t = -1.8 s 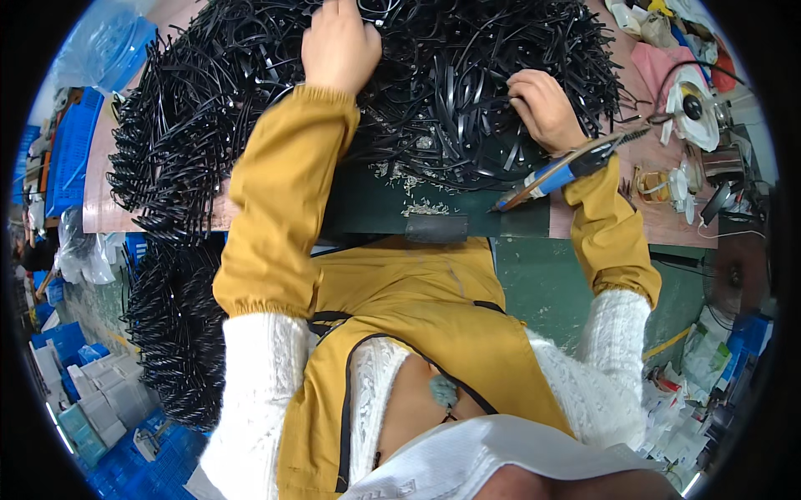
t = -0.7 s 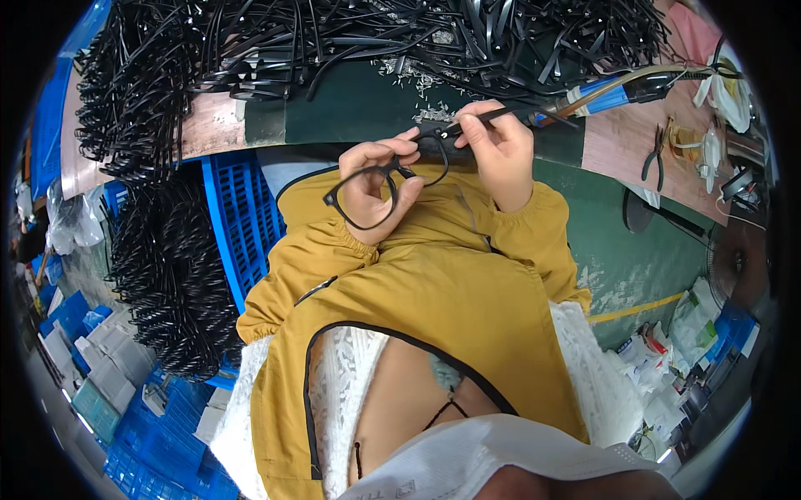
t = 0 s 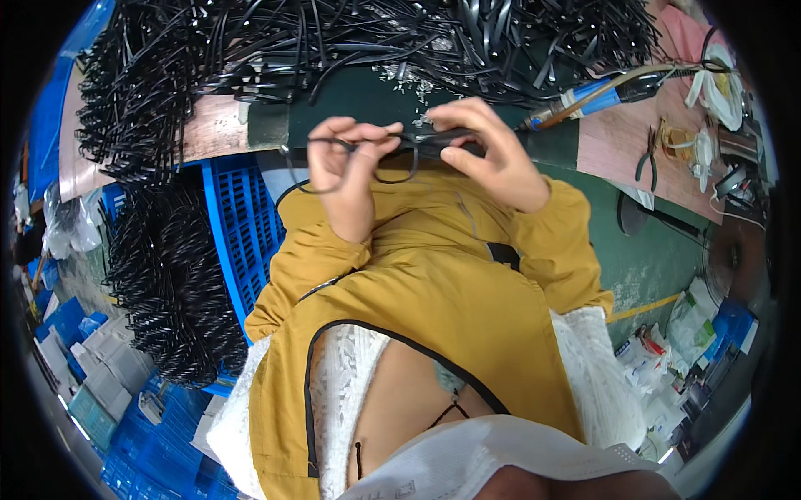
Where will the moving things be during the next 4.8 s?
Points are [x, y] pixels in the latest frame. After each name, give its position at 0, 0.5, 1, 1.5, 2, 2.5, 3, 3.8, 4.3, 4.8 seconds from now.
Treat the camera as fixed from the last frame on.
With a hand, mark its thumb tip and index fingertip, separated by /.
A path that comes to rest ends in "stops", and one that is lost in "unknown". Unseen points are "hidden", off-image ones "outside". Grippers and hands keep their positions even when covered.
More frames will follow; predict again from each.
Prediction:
blue and black electric screwdriver: [601, 95] [601, 95] [601, 95] [601, 95] [601, 95] [574, 82] [581, 121] [569, 76] [560, 86] [551, 90]
black eyeglass frame: [353, 152] [347, 152] [374, 177] [428, 205] [422, 193] [422, 177] [445, 209] [429, 154] [420, 201] [400, 186]
black temple arm: [466, 135] [400, 185] [334, 239] [418, 254] [437, 291] [404, 287] [347, 225] [444, 243] [501, 192] [496, 191]
black temple arm: hidden hidden hidden [493, 120] [435, 103] [372, 90] [412, 111] [363, 64] [453, 294] [437, 278]
left hand: [370, 144]/[348, 120] [318, 107]/[339, 105] [363, 115]/[414, 147] [448, 172]/[472, 174] [443, 150]/[465, 146] [424, 141]/[447, 140] [459, 166]/[470, 170] [426, 141]/[447, 114] [432, 188]/[445, 177] [417, 176]/[423, 167]
right hand: [442, 146]/[428, 116] [364, 46]/[365, 42] [496, 158]/[483, 147] [466, 129]/[467, 124] [598, 137]/[603, 121] [597, 66]/[567, 36] [587, 126]/[562, 87] [602, 57]/[581, 42] [561, 69]/[533, 53] [571, 73]/[541, 66]

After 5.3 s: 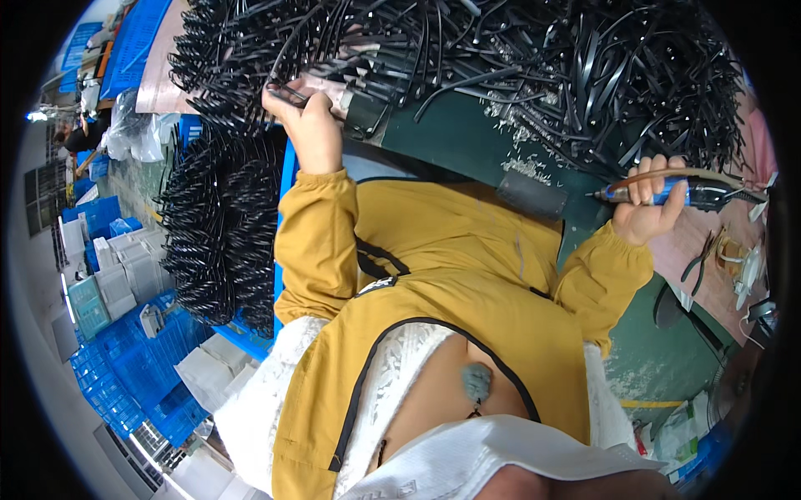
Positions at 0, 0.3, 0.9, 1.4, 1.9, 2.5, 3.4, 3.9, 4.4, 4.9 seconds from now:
black eyeglass frame: hidden hidden hidden hidden [486, 46] [483, 222] [484, 220] [434, 174] [491, 242] [490, 237]
black temple arm: hidden hidden hidden [732, 234] [602, 245] [582, 178] [581, 173] [505, 225] [463, 284] [458, 288]
black temple arm: hidden hidden hidden hidden hidden hidden hidden hidden [571, 184] [548, 175]
left hand: [318, 95]/[278, 78] [354, 63]/[355, 62] [560, 12]/outside outside [527, 80]/[516, 80] [507, 237]/[494, 197] [512, 228]/[494, 184] [419, 124]/[464, 137] [517, 220]/[539, 227] [511, 208]/[536, 216]
right hand: [686, 185]/[673, 161] [686, 191]/[667, 153] [639, 129]/[647, 113] [735, 234]/[745, 223] [591, 224]/[599, 186] [539, 177]/[547, 169] [535, 177]/[540, 164] [525, 89]/[519, 81] [543, 187]/[549, 181] [543, 198]/[546, 189]

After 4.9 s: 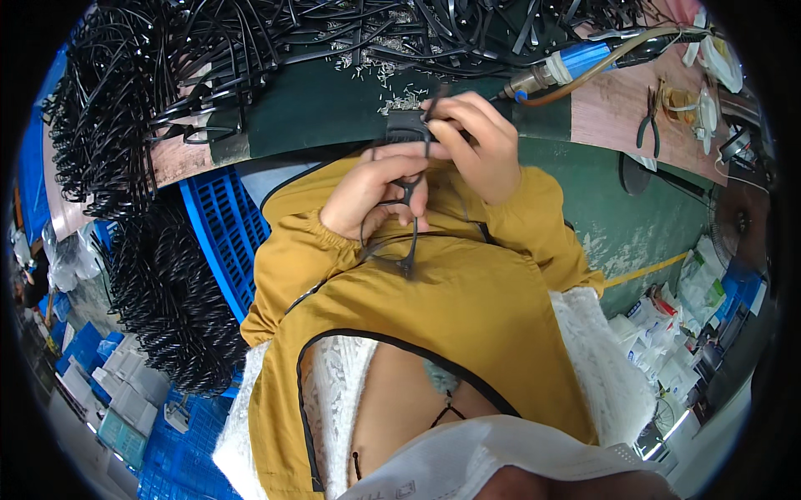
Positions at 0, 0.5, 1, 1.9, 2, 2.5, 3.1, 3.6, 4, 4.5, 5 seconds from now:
blue and black electric screwdriver: [591, 59] [578, 52] [569, 91] [575, 67] [576, 65] [537, 58] [587, 66] [594, 55] [601, 56] stops
black eyeglass frame: [403, 194] [375, 160] [430, 201] [401, 147] [376, 138] [396, 194] [161, 281] hidden hidden hidden hidden
black temple arm: [394, 262] [362, 272] [327, 226] [446, 251] [498, 172] [482, 176] [196, 210] hidden hidden hidden hidden
black temple arm: [436, 100] [329, 60] [387, 98] [411, 210] [415, 233] [435, 291] [121, 216] hidden hidden hidden hidden
bunch of assembled black eyeglass frames: [105, 131] [105, 131] [105, 131] [105, 131] [105, 131] [105, 131] [105, 131] [105, 131] [105, 131] [107, 110] [54, 121]
left hand: [409, 153]/[443, 148] [375, 119]/[405, 111] [445, 154]/[457, 156] [402, 132]/[414, 107] [408, 134]/[406, 118] [416, 172]/[427, 164] [167, 249]/[152, 243] [215, 115]/[208, 107] unknown
right hand: [441, 127]/[440, 115] [603, 47]/[562, 14] [573, 84]/[552, 60] [578, 48]/[557, 50] [581, 50]/[552, 47] [535, 45]/[510, 38] [609, 44]/[590, 31] [582, 35]/[570, 21] [552, 63]/[538, 78] [94, 60]/[89, 27] unknown

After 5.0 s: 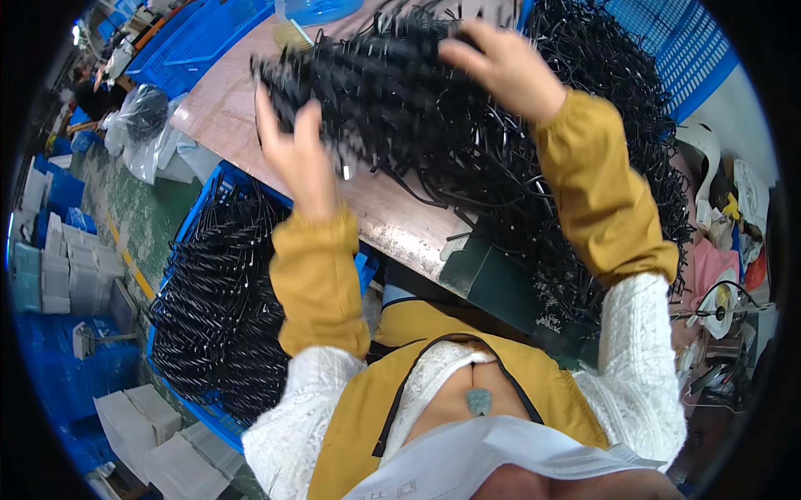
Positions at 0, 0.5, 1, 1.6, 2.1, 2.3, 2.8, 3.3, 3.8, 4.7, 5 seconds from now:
black eyeglass frame: hidden hidden hidden hidden hidden hidden hidden hidden hidden [518, 307] [552, 282]
black temple arm: hidden hidden hidden hidden hidden hidden hidden hidden hidden [658, 379] [580, 328]
bunch of assembled black eyeglass frames: [369, 94] [409, 73] [409, 52] [362, 99] stops
left hand: [316, 110]/[272, 83] [354, 25]/[349, 31] [345, 15]/[331, 16] [447, 139]/[424, 115] [665, 200]/[685, 187] [640, 162]/[648, 150] [628, 131]/[623, 122] [437, 124]/[430, 130] [511, 179]/[517, 181] [527, 283]/[538, 297] [559, 265]/[567, 276]
right hand: [445, 50]/[453, 30] outside [492, 75]/[495, 62] [666, 292]/[673, 287] [654, 245]/[667, 244] [652, 245]/[662, 241] [656, 268]/[654, 266] [663, 284]/[662, 283] [641, 280]/[641, 277] [658, 364]/[655, 361] [577, 331]/[577, 323]

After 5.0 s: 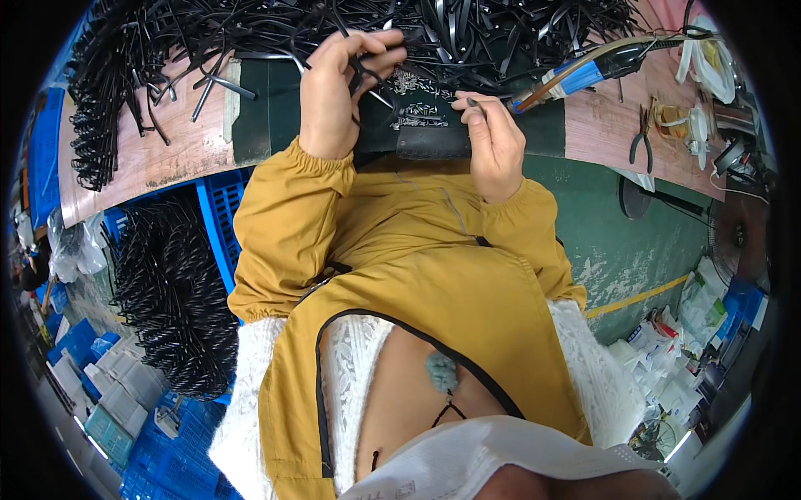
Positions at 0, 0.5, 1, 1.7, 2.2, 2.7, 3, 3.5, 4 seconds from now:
blue and black electric screwdriver: [588, 75] [588, 75] [588, 75] [588, 75] [588, 75] [588, 75] [588, 75] [578, 60] [567, 65]
black eyeglass frame: [357, 69] [346, 42] [345, 13] [299, 121] [331, 142] [372, 161] [396, 160] [414, 130] [402, 124]
black temple arm: [476, 106] hidden hidden [493, 78] [494, 92] [492, 81] [500, 88] [513, 102] [527, 116]
left hand: [350, 43]/[377, 46] [332, 6]/[363, 17] outside [274, 100]/[292, 108] [312, 120]/[330, 127] [367, 128]/[387, 141] [397, 127]/[415, 140] [420, 87]/[446, 98] [381, 86]/[413, 92]
right hand: [473, 113]/[467, 101] [454, 81]/[450, 69] [437, 52]/[435, 48] [480, 86]/[476, 79] [490, 109]/[491, 90] [491, 97]/[485, 78] [489, 108]/[469, 116] [549, 64]/[551, 83] [498, 118]/[484, 117]

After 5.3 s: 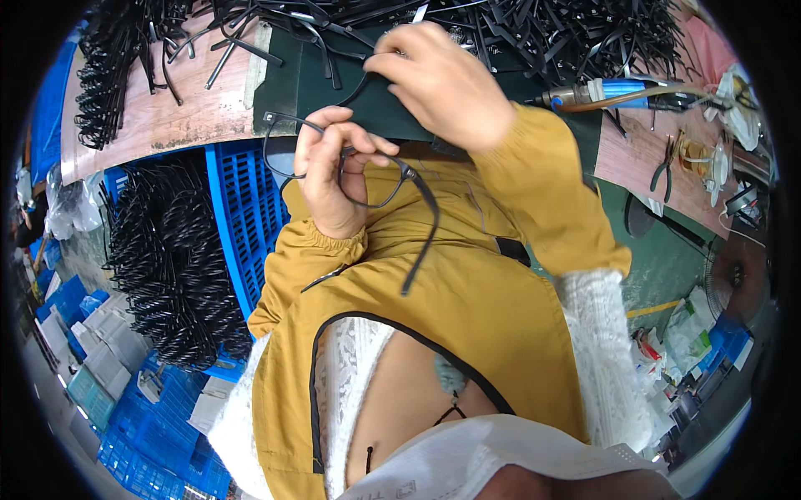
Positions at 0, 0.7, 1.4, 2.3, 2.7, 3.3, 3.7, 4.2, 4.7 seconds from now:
blue and black electric screwdriver: [628, 92] [628, 92] [628, 92] [624, 85] [606, 88] [613, 122] [583, 116] [598, 103] [607, 89]
black eyeglass frame: [335, 157] [443, 199] [445, 200] [436, 150] [442, 183] [454, 209] [451, 208] [453, 209] [423, 135]
black temple arm: [429, 225] [461, 200] [464, 200] [458, 185] [451, 188] [444, 213] [444, 215] [442, 216] hidden
black temple arm: [363, 82] [525, 140] [507, 110] [383, 53] [383, 86] [401, 109] [399, 107] [398, 99] [487, 206]
left hand: [323, 129]/[345, 113] [463, 173]/[489, 179] [465, 170]/[491, 175] [459, 119]/[472, 104] [453, 149]/[472, 149] [466, 168]/[478, 174] [463, 164]/[474, 165] [461, 165]/[479, 171] [457, 145]/[455, 110]
right hand: [398, 80]/[374, 63] [520, 135]/[525, 128] [479, 124]/[481, 120] [651, 72]/[638, 48] [629, 73]/[610, 48] [631, 143]/[607, 90] [588, 137]/[580, 85] [623, 107]/[577, 80] [637, 81]/[606, 61]

